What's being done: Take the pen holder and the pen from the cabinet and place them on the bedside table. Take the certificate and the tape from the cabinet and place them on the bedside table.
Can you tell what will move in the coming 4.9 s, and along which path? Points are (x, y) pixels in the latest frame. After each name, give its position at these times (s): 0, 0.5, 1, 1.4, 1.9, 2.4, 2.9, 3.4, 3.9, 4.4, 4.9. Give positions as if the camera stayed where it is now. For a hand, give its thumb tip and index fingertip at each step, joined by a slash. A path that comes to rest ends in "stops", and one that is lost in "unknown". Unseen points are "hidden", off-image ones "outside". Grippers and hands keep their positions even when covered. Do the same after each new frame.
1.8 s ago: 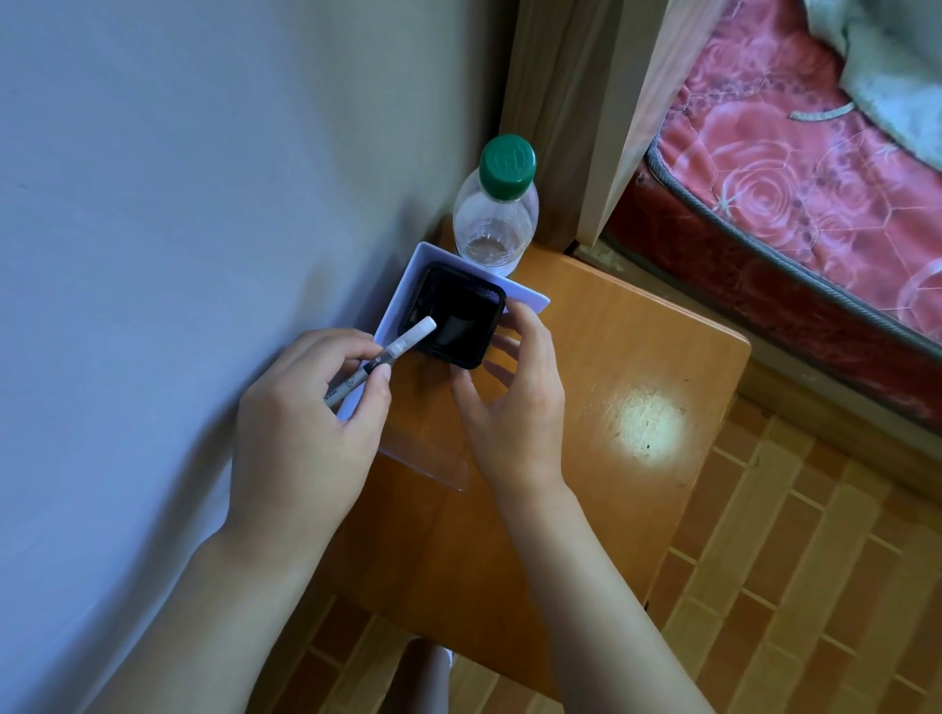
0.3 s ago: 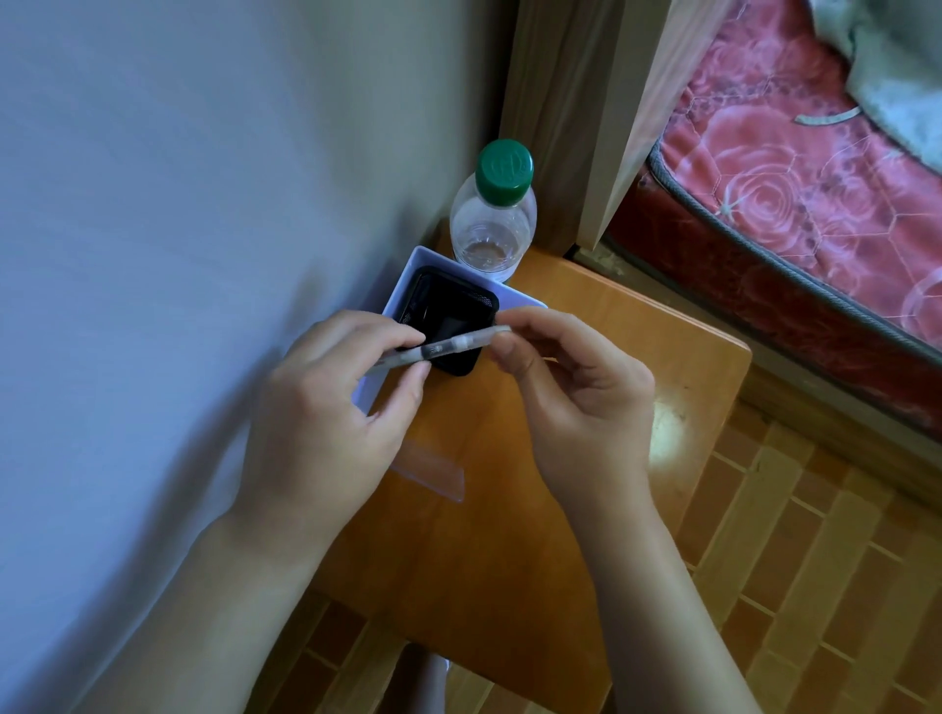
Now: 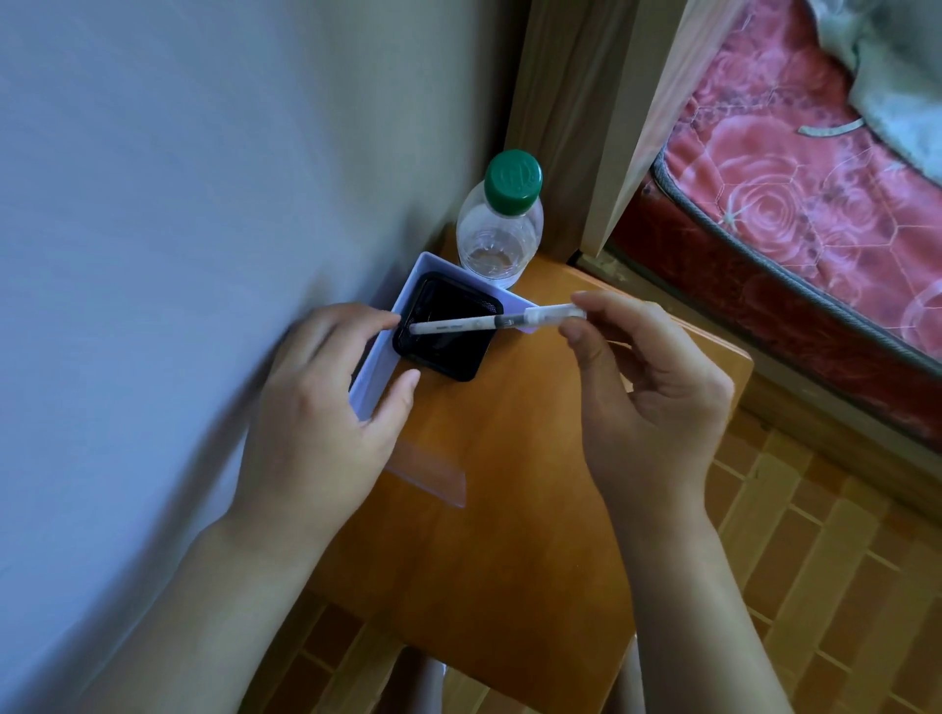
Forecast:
white and grey pen: (493, 321) (463, 328) (465, 324) (463, 321) (465, 321) (465, 321) (465, 321) (465, 321) (465, 321) (465, 321) hidden
left hand: (399, 374)/(385, 326) (420, 387)/(397, 329) (426, 388)/(413, 337) (421, 391)/(412, 346) (403, 374)/(407, 343) (397, 381)/(402, 353) (395, 385)/(383, 315) (416, 366)/(399, 291) unknown
right hand: (577, 326)/(581, 303) (511, 329)/(506, 307) (511, 333)/(519, 291) (517, 341)/(517, 304) (494, 354)/(520, 305) (468, 378)/(477, 360) (473, 376)/(489, 343) (542, 360)/(560, 306) unknown

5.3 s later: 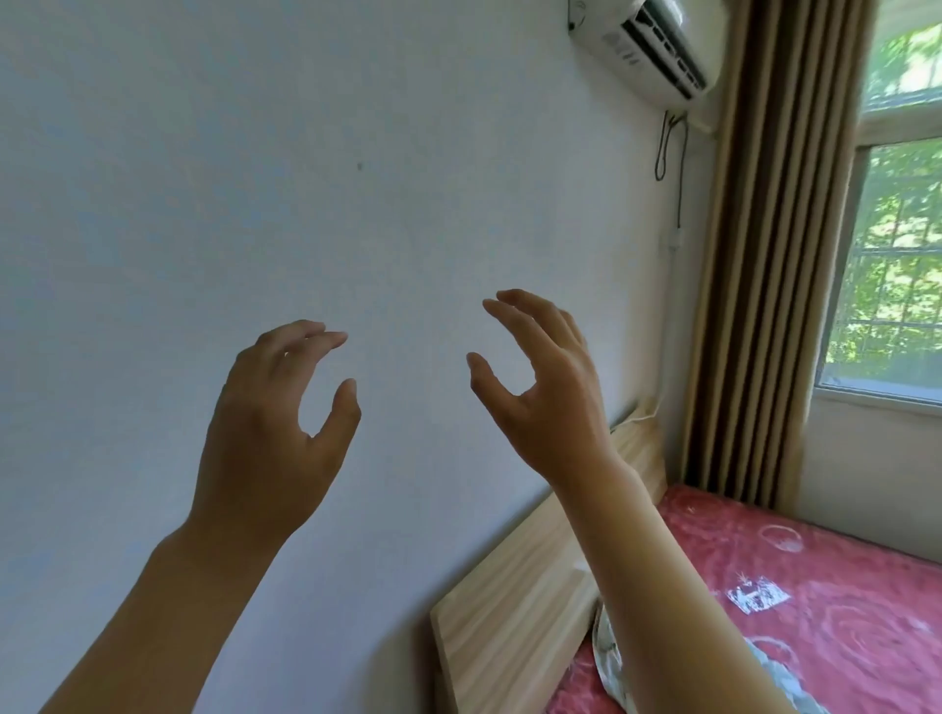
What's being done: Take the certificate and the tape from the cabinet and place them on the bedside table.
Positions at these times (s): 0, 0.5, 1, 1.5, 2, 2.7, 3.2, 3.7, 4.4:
left hand: (343, 386)/(337, 342) (200, 364)/(206, 278) unknown
right hand: (475, 354)/(490, 304) (437, 317)/(489, 192) unknown

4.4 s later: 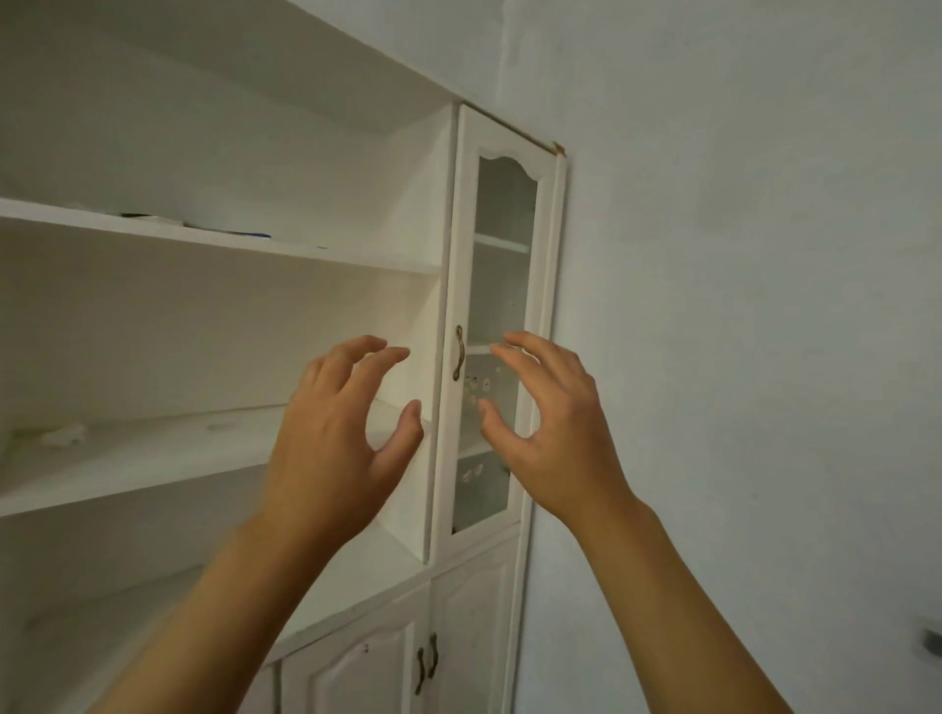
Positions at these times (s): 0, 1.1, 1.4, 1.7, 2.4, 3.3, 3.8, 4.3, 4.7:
white cabinet door with glass panel: (493, 331) (493, 331) (493, 331) (493, 331) (477, 327) (462, 340) (468, 340) (468, 339) (476, 331)
left hand: (420, 406)/(404, 355) (421, 365)/(416, 344) (441, 362)/(431, 345) (454, 366)/(442, 343) (454, 379)/(441, 350) stops
right hand: (480, 400)/(494, 347) (453, 360)/(463, 337) (460, 354)/(467, 335) (457, 351)/(462, 330) (456, 355)/(461, 325) stops

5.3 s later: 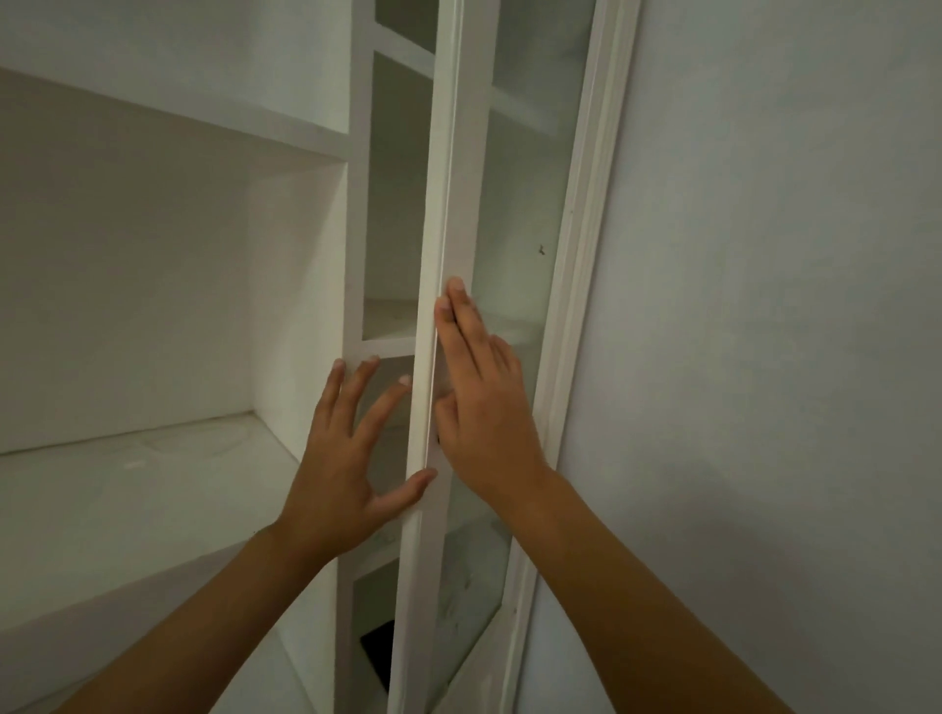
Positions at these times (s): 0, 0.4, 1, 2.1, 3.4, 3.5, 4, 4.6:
white cabinet door with glass panel: (493, 346) (522, 348) (598, 374) (688, 368) (604, 480) stops
left hand: (434, 467)/(404, 376) (470, 489)/(458, 399) (583, 524)/(577, 426) (789, 527)/(768, 438) (705, 497)/(691, 429) (672, 495)/(655, 433) (473, 519)/(469, 465) (440, 534)/(417, 484)
right hand: (443, 374)/(451, 303) (487, 388)/(508, 313) (614, 424)/(644, 346) (819, 431)/(839, 370) (777, 458)/(801, 400) (728, 455)/(746, 401) (507, 462)/(517, 412) (430, 462)/(429, 421)

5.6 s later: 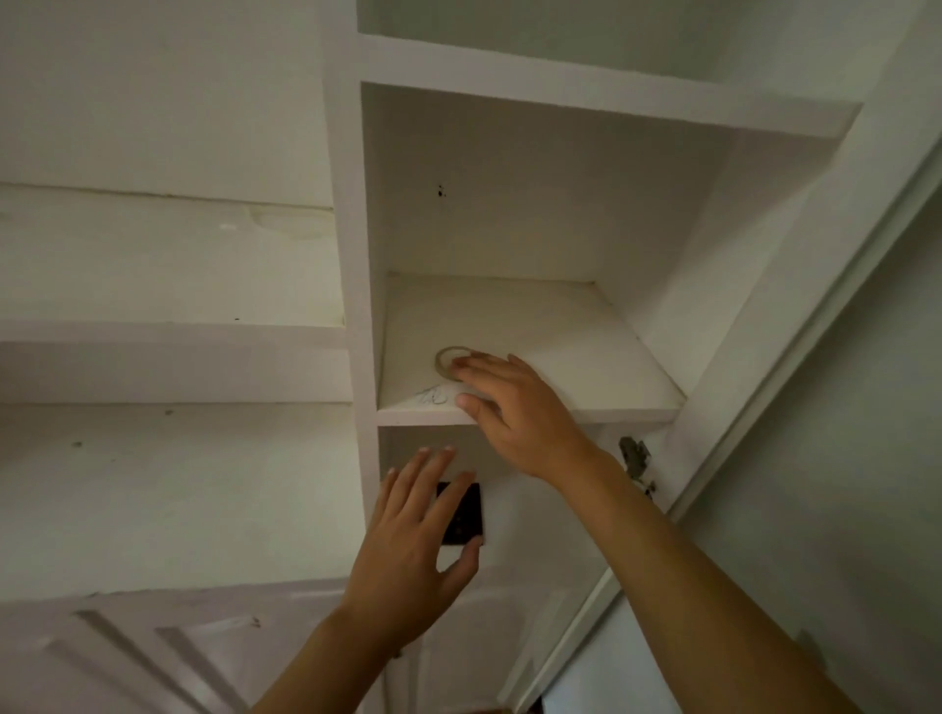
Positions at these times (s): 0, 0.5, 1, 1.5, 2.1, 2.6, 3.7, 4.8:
dark certificate booklet with gold lettering: (462, 512) (462, 512) (462, 512) (466, 513) (467, 548) (467, 555) (266, 587) hidden
roll of clear tape: (456, 362) (456, 362) (456, 362) (456, 362) (456, 365) (463, 365) (423, 423) hidden
left hand: (479, 538)/(471, 472) (471, 560)/(464, 503) (466, 587)/(461, 528) (484, 550)/(466, 487) (476, 582)/(470, 519) (491, 599)/(470, 531) (309, 648)/(259, 557) unknown
right hand: (462, 395)/(453, 368) (463, 399)/(462, 356) (463, 404)/(461, 372) (462, 405)/(460, 371) (462, 405)/(462, 369) (454, 394)/(469, 372) (399, 448)/(432, 440) unknown

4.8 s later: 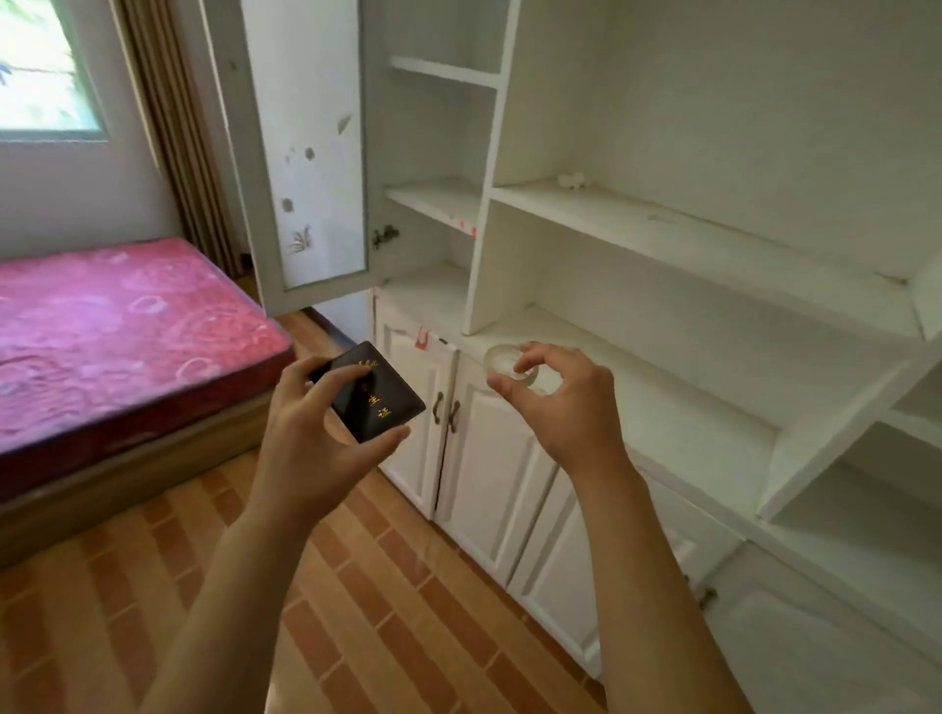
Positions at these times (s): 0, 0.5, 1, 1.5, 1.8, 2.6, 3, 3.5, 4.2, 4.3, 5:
dark certificate booklet with gold lettering: (369, 393) (110, 417) outside outside outside outside hidden hidden hidden hidden hidden
roll of clear tape: (511, 365) (263, 344) (95, 295) outside outside outside outside hidden hidden hidden hidden
left hand: (402, 436)/(369, 368) (161, 445)/(102, 394) (29, 402)/outside outside outside outside unknown
right hand: (492, 383)/(516, 377) (250, 369)/(273, 354) (87, 318)/(111, 303) outside outside outside outside unknown

